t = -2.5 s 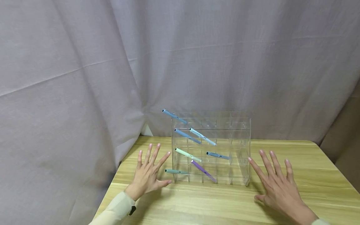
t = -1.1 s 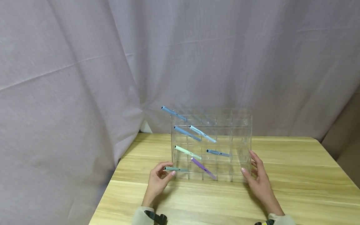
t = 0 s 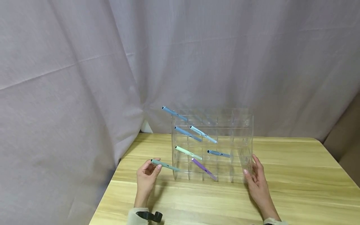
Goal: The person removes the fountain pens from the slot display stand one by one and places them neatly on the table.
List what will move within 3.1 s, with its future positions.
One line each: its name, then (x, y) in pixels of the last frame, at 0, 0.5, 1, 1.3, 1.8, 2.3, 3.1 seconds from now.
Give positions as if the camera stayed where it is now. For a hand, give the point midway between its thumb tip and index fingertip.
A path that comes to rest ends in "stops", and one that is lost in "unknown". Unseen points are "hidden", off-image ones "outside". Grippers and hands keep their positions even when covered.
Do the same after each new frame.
gray-green fountain pen: (165, 165) (139, 171) (143, 166) (151, 168) (153, 167) (152, 169) (151, 174)
left hand: (167, 162) (147, 162) (150, 163) (158, 165) (157, 164) (166, 152) (184, 143)

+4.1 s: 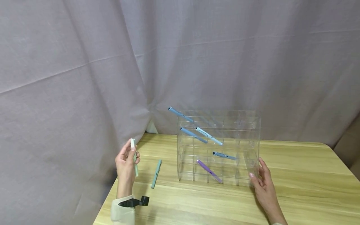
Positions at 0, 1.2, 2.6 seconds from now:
pale green fountain pen: (134, 157) (151, 167) (154, 174)
left hand: (141, 143) (157, 163) (172, 113)

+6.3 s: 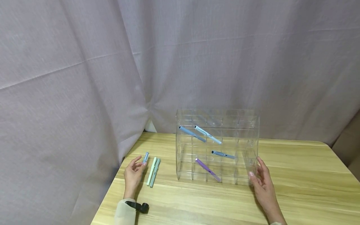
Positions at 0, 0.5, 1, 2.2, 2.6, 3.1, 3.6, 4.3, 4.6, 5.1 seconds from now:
blue fountain pen: (192, 134) (192, 134) (192, 134) (192, 134) (192, 134) (194, 133) (191, 131) (164, 138) (159, 143) (151, 145)
left hand: (150, 159) (153, 162) (154, 161) (169, 142) (185, 130) (194, 125) (189, 123) (165, 123) (165, 129) (157, 135)

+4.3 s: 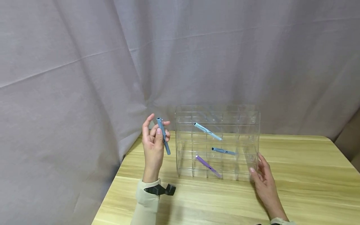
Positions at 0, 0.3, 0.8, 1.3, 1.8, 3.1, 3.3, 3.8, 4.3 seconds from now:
blue fountain pen: (164, 136) (159, 141) (151, 143) (144, 149) (143, 156) (144, 163) (145, 163) (146, 163) hidden
left hand: (164, 121) (164, 127) (156, 133) (150, 141) (147, 149) (151, 156) (151, 156) (150, 156) (152, 150)

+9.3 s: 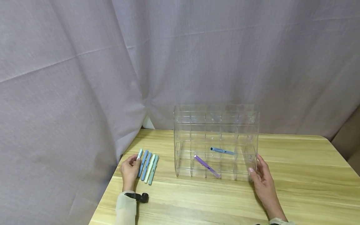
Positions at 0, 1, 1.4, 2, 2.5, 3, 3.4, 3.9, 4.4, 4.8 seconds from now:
blue fountain pen: (223, 151) (223, 151) (223, 151) (223, 151) (223, 151) (222, 150) (222, 151) (207, 139) (169, 144) (154, 154)
left hand: (145, 156) (145, 152) (154, 143) (186, 137) (221, 148) (227, 147) (226, 146) (208, 130) (173, 133) (158, 139)

